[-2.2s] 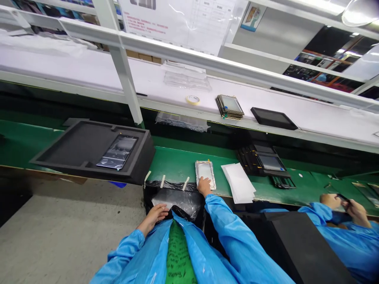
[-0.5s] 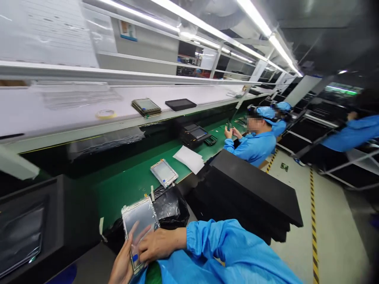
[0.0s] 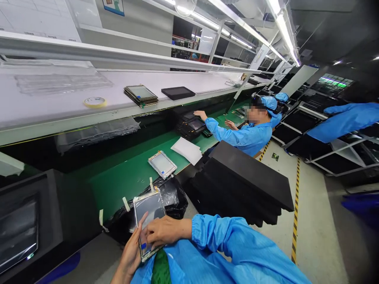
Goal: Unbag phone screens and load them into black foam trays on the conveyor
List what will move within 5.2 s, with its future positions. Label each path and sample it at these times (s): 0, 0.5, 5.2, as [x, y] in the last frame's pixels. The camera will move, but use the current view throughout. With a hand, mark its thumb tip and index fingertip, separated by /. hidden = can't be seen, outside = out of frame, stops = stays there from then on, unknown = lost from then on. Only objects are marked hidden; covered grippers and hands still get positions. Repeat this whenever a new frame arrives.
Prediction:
gold-edged touch screen glass: [152, 222] [150, 221] [138, 203]
left hand: [144, 221]/[146, 212] [141, 223]/[146, 213] [132, 206]/[134, 207]
right hand: [150, 250]/[150, 243] [153, 238]/[152, 236] [168, 188]/[167, 188]

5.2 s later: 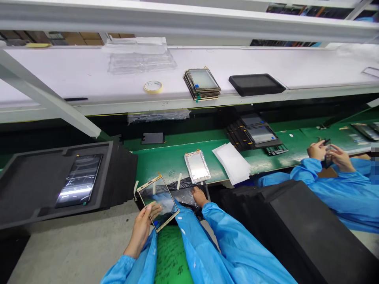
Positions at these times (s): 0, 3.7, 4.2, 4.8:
silver-backed display panel: hidden [152, 183] [161, 184] [81, 206]
black glossy display panel: [153, 138] hidden [161, 174] hidden
left hand: [152, 206]/[155, 204] [143, 180]/[150, 180] [154, 180]/[158, 179] [65, 200]/[81, 188]

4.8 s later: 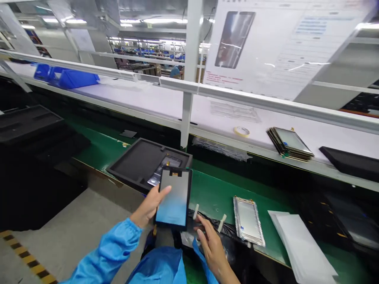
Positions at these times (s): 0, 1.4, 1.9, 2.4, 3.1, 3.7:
silver-backed display panel: [174, 196] [143, 160] stops
silver-backed display panel: [129, 133] [134, 132] [137, 135] [110, 137] [166, 169] [167, 170]
left hand: [171, 186]/[173, 182] [130, 140]/[134, 138] [136, 137]/[140, 137] [105, 139]/[108, 136] [151, 172]/[159, 167] [157, 174]/[163, 168]

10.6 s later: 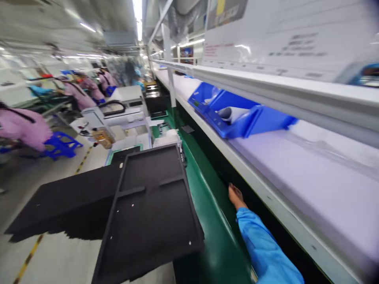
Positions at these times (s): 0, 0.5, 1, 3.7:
right hand: [229, 190]/[229, 188] outside unknown

